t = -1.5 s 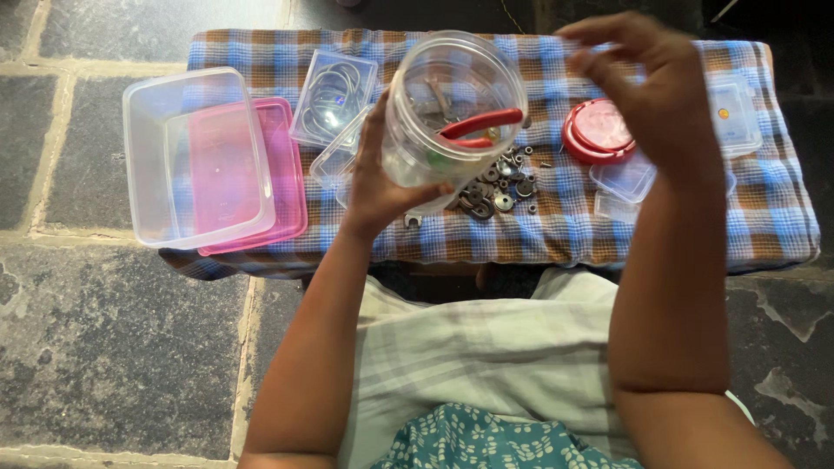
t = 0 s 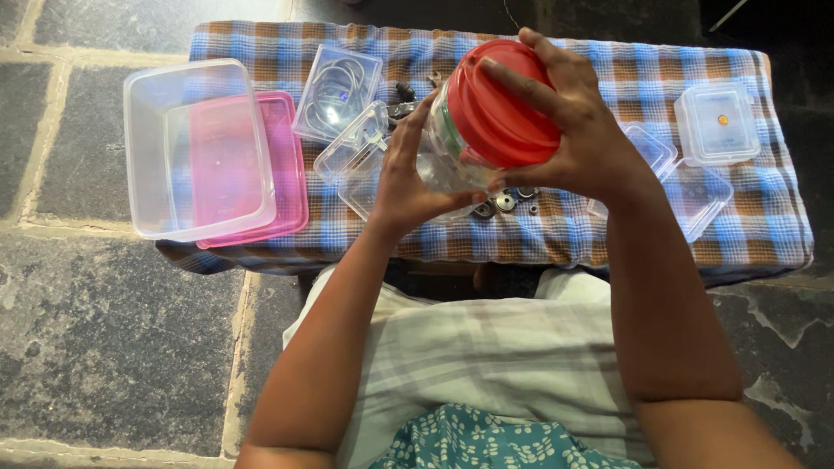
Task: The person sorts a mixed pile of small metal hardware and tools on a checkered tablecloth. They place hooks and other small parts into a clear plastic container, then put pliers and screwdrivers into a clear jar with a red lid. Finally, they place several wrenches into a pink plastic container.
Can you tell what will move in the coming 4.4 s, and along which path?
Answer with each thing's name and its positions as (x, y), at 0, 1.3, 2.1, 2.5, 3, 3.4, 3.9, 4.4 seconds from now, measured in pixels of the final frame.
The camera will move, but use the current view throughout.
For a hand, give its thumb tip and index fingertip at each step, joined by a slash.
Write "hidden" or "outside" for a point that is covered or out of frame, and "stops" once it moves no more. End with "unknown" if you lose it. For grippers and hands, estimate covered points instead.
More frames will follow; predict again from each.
clear plastic jar: (467, 137) (471, 153) (456, 134) (596, 66) (658, 64) (649, 68) (645, 113) (645, 113)
red jar lid: (506, 102) (499, 88) (463, 58) (685, 20) (721, 25) (704, 29) (718, 46) (718, 46)
small clear hinged box: (354, 159) (354, 159) (354, 159) (354, 159) (354, 159) (354, 159) (354, 159) (374, 175)
left hand: (486, 201)/(434, 95) (478, 193)/(431, 94) (466, 174)/(393, 92) (463, 158)/(398, 82) (464, 154)/(402, 82) (450, 150)/(387, 82) (387, 118)/(368, 91) (360, 155)/(342, 129)
right hand: (490, 195)/(488, 72) (510, 160)/(532, 32) (463, 162)/(513, 44) (607, 80)/(685, 28) (640, 77)/(751, 43) (627, 97)/(741, 57) (548, 151)/(613, 86) (435, 230)/(410, 200)

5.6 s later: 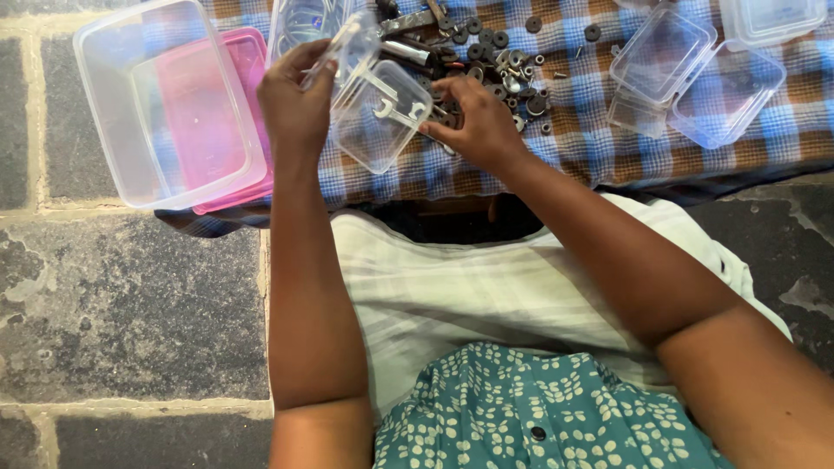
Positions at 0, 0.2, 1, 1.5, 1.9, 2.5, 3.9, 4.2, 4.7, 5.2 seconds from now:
small clear hinged box: (369, 94) (404, 95) (555, 27) (561, 6) outside outside stops
large translucent tub: (169, 102) (169, 102) (169, 102) (169, 102) (169, 102) (169, 102) (183, 110) (213, 108) (206, 111) (206, 111)
silver open-end wrench: (384, 89) (384, 89) (384, 89) (421, 116) (438, 126) (418, 120) (231, 115) (259, 117) (249, 156) (239, 167)
left hand: (333, 62)/(326, 40) (373, 55)/(366, 28) (402, 131)/(406, 77) (410, 131)/(420, 105) (407, 125)/(416, 97) (394, 120)/(398, 116) (243, 137)/(236, 124) (271, 132)/(274, 124) (223, 145)/(225, 148) (269, 159)/(255, 157)
right hand: (422, 132)/(439, 91) (447, 95)/(449, 81) (564, 34)/(601, 8) (457, 130)/(458, 100) (564, 22)/outside (454, 138)/(450, 116) (441, 161)/(455, 148) stops

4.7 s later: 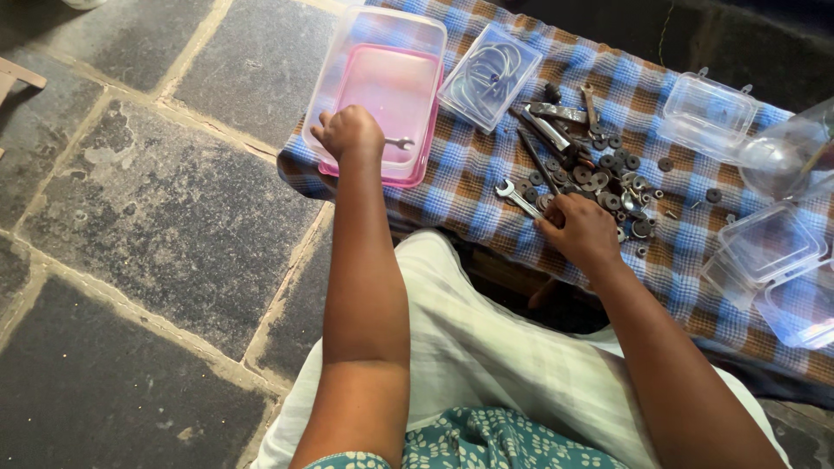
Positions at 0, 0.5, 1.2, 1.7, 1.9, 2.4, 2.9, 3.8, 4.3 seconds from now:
silver open-end wrench: (524, 203) (524, 203) (534, 210) (552, 174) (443, 71) (393, 140) (506, 194) stops
left hand: (362, 123)/(360, 126) (389, 152)/(376, 145) (553, 169)/(559, 157) (527, 170)/(530, 162) (427, 84)/(418, 80) (363, 136)/(377, 138) (381, 123)/(393, 131) (524, 117)/(548, 95) (340, 116)/(326, 134)
right hand: (537, 224)/(554, 221) (536, 223)/(552, 218) (548, 222)/(558, 220) (555, 194)/(562, 186) (556, 194)/(562, 187) (534, 212)/(547, 195) (544, 206)/(553, 187) (559, 225)/(569, 193) (557, 225)/(567, 193)

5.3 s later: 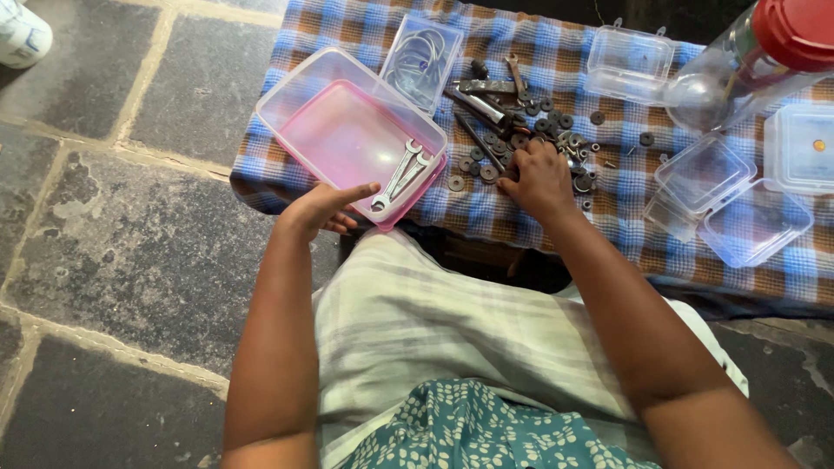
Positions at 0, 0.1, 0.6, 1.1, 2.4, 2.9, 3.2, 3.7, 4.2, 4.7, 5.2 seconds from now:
dark metal scissors: (482, 146) (482, 146) (482, 146) (511, 135) (376, 131) (384, 131) (387, 130) (368, 123) stops
left hand: (375, 189)/(358, 192) (373, 184)/(355, 189) (319, 140)/(276, 151) (464, 172)/(446, 166) (375, 125)/(378, 134) (384, 131)/(382, 119) (387, 125)/(386, 120) (412, 90)/(417, 87) (499, 150)/(504, 125) (494, 150)/(493, 142) (467, 84)/(465, 93)
right hand: (498, 186)/(516, 171) (499, 184)/(519, 178) (526, 203)/(542, 188) (543, 141)/(552, 132) (512, 165)/(510, 146) (524, 155)/(523, 139) (528, 155)/(526, 141) (505, 165)/(496, 148) (506, 174)/(503, 158) (505, 183)/(503, 160) (504, 185)/(500, 166)

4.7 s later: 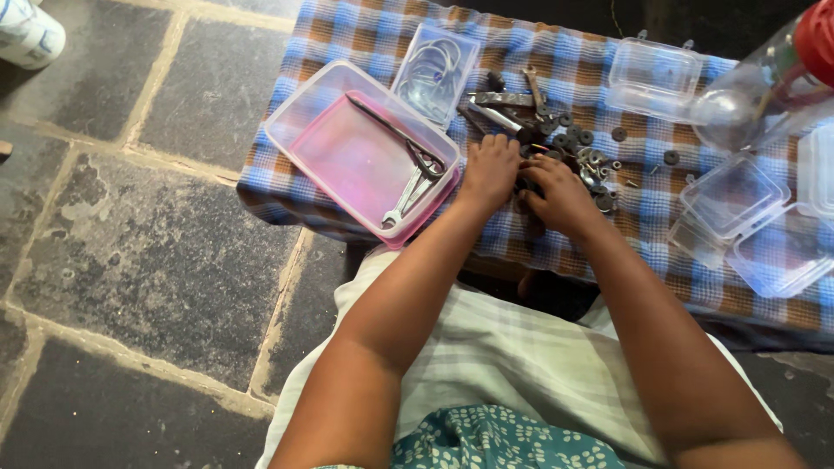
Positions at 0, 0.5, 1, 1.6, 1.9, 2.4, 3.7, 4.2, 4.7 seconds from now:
long rusty bolt: (474, 122) (482, 120) (374, 148) (392, 180) (399, 186) stops
long rusty bolt: hidden hidden hidden hidden hidden (517, 121) (434, 143) (387, 178) (392, 187)
left hand: (512, 161)/(511, 153) (489, 96)/(486, 104) (394, 107)/(382, 124) (415, 142)/(399, 149) (412, 129)/(392, 129) (413, 122)/(397, 120) (442, 143)/(437, 140) (383, 196)/(369, 198) (387, 186)/(375, 185)
right hand: (524, 196)/(521, 172) (522, 198)/(518, 178) (519, 193)/(516, 174) (518, 189)/(516, 172) (523, 173)/(520, 161) (525, 128)/(525, 115) (571, 172)/(562, 166) (561, 175)/(557, 168) (556, 178)/(556, 169)

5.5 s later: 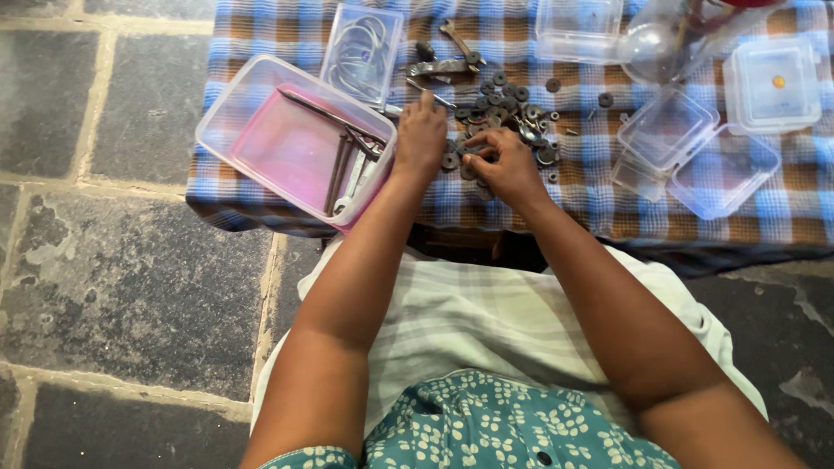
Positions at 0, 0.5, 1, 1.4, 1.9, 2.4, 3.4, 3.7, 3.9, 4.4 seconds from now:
silver tubular socket spanner: (397, 112) (333, 76) (312, 169) (321, 168) stops
flat metal bar tool: (442, 66) (442, 66) (442, 66) (442, 66) (431, 68) (485, 103) (464, 108) (473, 128) (468, 127) (464, 120)
left hand: (436, 121)/(436, 112) (362, 75)/(347, 69) (332, 143)/(309, 145) (327, 113)/(309, 113) (329, 108)/(313, 112) (355, 58)/(355, 79) (466, 131)/(472, 131) (470, 150)/(482, 148) (470, 137)/(475, 139) (470, 139)/(443, 102)
right hand: (466, 157)/(468, 144) (463, 161)/(465, 148) (462, 155)/(464, 142) (475, 141)/(479, 129) (442, 82)/(431, 59) (470, 120)/(468, 112) (747, 38)/(694, 95) outside/(778, 64) (763, 6)/outside (703, 39)/outside

